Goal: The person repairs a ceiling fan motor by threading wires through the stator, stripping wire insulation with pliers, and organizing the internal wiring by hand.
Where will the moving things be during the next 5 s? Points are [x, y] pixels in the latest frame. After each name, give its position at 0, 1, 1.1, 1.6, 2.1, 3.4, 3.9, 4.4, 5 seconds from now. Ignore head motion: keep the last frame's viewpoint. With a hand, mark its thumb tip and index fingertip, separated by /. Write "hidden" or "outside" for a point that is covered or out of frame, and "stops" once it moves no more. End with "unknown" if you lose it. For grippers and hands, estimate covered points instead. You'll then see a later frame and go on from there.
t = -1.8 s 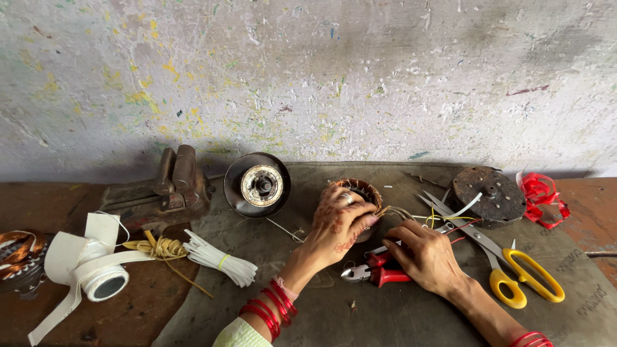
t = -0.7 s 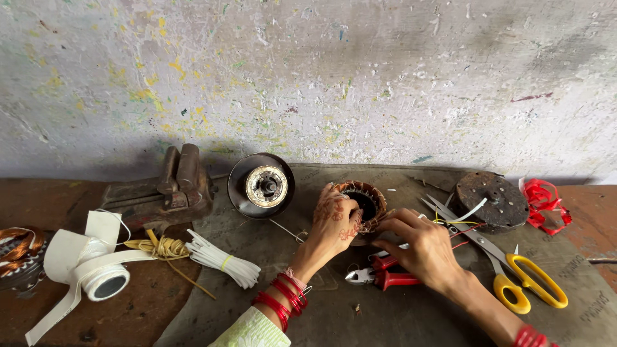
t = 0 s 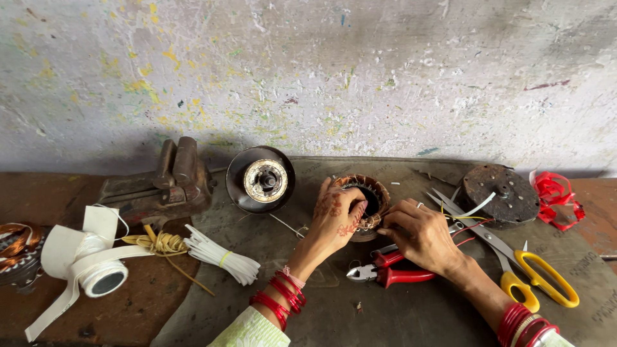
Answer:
left hand: [366, 202]/[363, 203] [368, 236]/[368, 217] [365, 239]/[365, 216] [362, 242]/[368, 216] [364, 240]/[369, 214] [365, 243]/[369, 211] [373, 238]/[365, 232] [374, 235]/[369, 224] [352, 219]/[353, 211]
right hand: [383, 233]/[388, 224] [392, 238]/[388, 227] [394, 245]/[385, 231] [386, 254]/[376, 232] [386, 255]/[374, 229] [400, 237]/[391, 231] [411, 224]/[403, 215] [410, 227]/[401, 218] [400, 267]/[398, 238]

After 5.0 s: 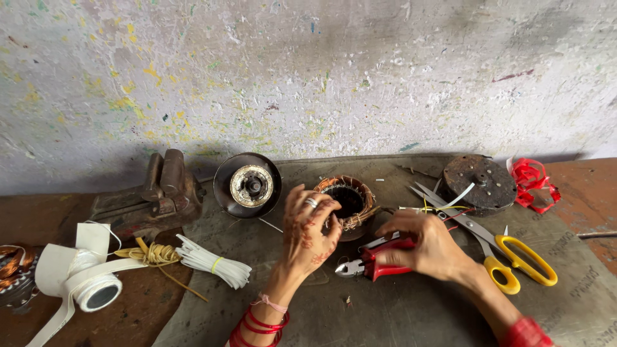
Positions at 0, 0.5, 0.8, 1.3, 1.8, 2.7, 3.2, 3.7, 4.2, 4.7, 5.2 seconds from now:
bundle of sleeved lead wires: [397, 211] [397, 211] [397, 211] [397, 211] [397, 211] [397, 211] [385, 213] [377, 206] [384, 200] stops
left hand: [335, 215]/[335, 207] [360, 228]/[364, 213] [357, 228]/[352, 223] [348, 211]/[349, 201] [353, 208]/[349, 208] [320, 166]/[310, 166] [336, 198]/[335, 194] [342, 218]/[346, 209] [350, 211]/[347, 208] [348, 214]/[350, 211] [346, 216]/[345, 210]
right hand: [383, 259]/[380, 231] [394, 284]/[371, 241] [405, 277]/[372, 243] [409, 277]/[371, 241] [415, 271]/[371, 244] [412, 275]/[374, 242] [365, 224]/[361, 213] [356, 211]/[353, 208] [366, 193]/[364, 185] stops

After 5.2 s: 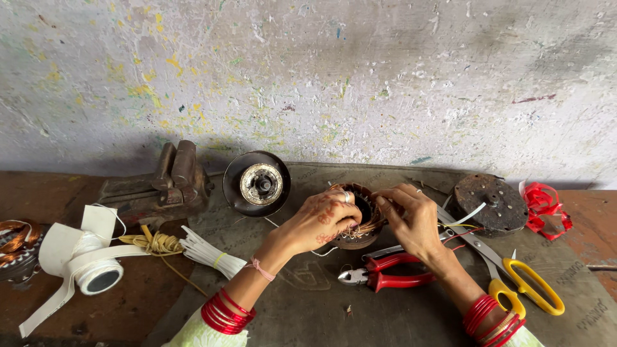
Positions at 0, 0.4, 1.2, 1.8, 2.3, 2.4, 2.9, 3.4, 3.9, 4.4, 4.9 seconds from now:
left hand: [355, 224]/[355, 218] [361, 236]/[356, 221] [354, 237]/[351, 225] [353, 235]/[348, 227] [354, 234]/[349, 230] [352, 233]/[349, 230] [351, 234]/[349, 232] [367, 249]/[355, 247] [382, 292]/[371, 292] [384, 294]/[372, 295] [379, 282]/[368, 279]
right hand: [380, 200]/[379, 192] [390, 206]/[378, 196] [386, 206]/[378, 196] [388, 207]/[378, 198] [386, 205]/[379, 194] [386, 203]/[379, 193] [385, 204]/[378, 195] [385, 206]/[378, 196] [385, 207]/[376, 197] [387, 209]/[377, 200] [376, 216]/[371, 204]

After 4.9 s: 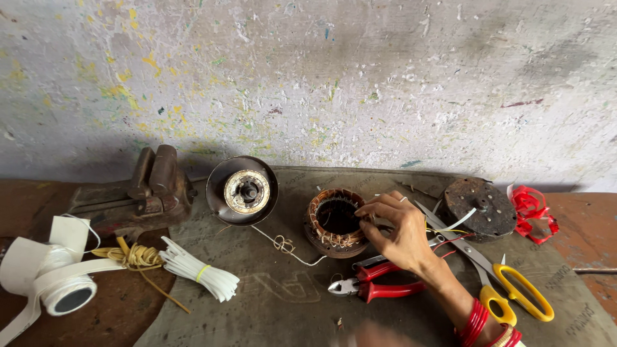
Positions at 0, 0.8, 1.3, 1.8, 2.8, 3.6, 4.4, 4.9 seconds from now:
bundle of sleeved lead wires: [381, 224] [379, 223] [378, 224] [376, 229] [375, 233] [383, 228] [397, 241] [397, 241]
left hand: [378, 308]/[364, 303] [351, 236]/[348, 221] [347, 236]/[348, 227] [347, 237]/[346, 220] [350, 245]/[344, 213] [338, 249]/[340, 226] [340, 218]/[340, 223] [342, 217]/[335, 229]
right hand: [366, 226]/[362, 213] [365, 226]/[361, 216] [364, 226]/[360, 217] [370, 234]/[360, 224] [355, 238]/[354, 229] [370, 229]/[361, 220] [440, 227]/[435, 222] [400, 224]/[392, 212]

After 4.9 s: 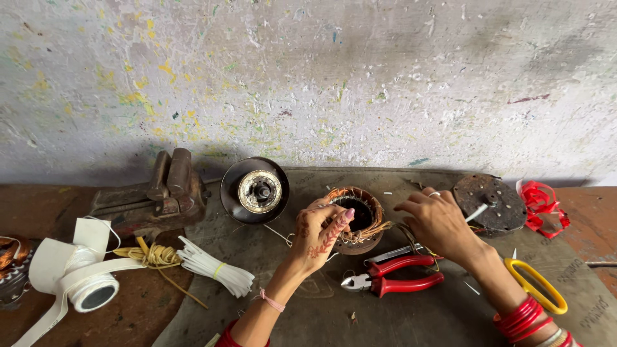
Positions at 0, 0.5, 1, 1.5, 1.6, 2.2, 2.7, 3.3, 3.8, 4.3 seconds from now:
red-handled cutting pliers: [381, 280] [381, 280] [379, 280] [388, 286] [391, 280] [407, 218] [392, 213] [389, 210] [384, 209] [384, 209]
left hand: [352, 212]/[345, 225] [353, 216]/[356, 218] [349, 213]/[353, 215] [353, 219]/[353, 216] [353, 219]/[353, 217] [360, 246]/[358, 230] [361, 246]/[356, 232] [360, 242]/[355, 228] [359, 244]/[354, 228] [363, 247]/[355, 227]
right hand: [408, 219]/[400, 208] [426, 224]/[420, 214] [420, 294]/[385, 254] [403, 286]/[400, 269] [406, 280]/[400, 259] [426, 220]/[413, 189] [414, 209]/[391, 185] [405, 196]/[386, 179] [400, 194]/[377, 179] [397, 191]/[386, 182]

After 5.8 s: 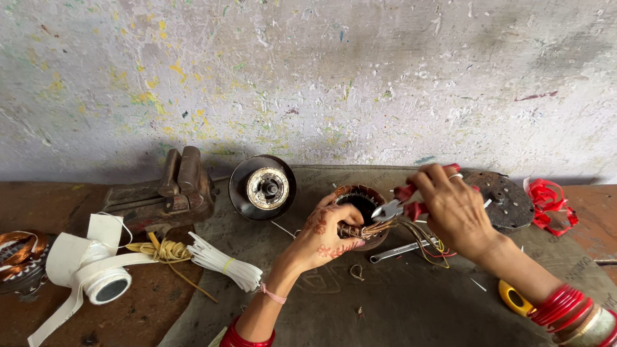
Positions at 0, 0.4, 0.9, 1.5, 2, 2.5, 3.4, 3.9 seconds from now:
red-handled cutting pliers: [410, 202] [395, 207] [384, 206] [379, 202] [395, 211] [397, 214] [399, 284] [399, 284]
left hand: [364, 242]/[360, 221] [364, 242]/[364, 198] [365, 242]/[366, 196] [365, 242]/[363, 190] [363, 241]/[364, 191] [364, 243]/[365, 195] [362, 225]/[360, 226] [354, 213]/[350, 213]
right hand: [426, 204]/[414, 177] [414, 204]/[392, 175] [405, 192]/[375, 175] [385, 183]/[385, 175] [405, 207]/[399, 189] [415, 206]/[414, 204] [413, 290]/[388, 244] [371, 230]/[358, 223]

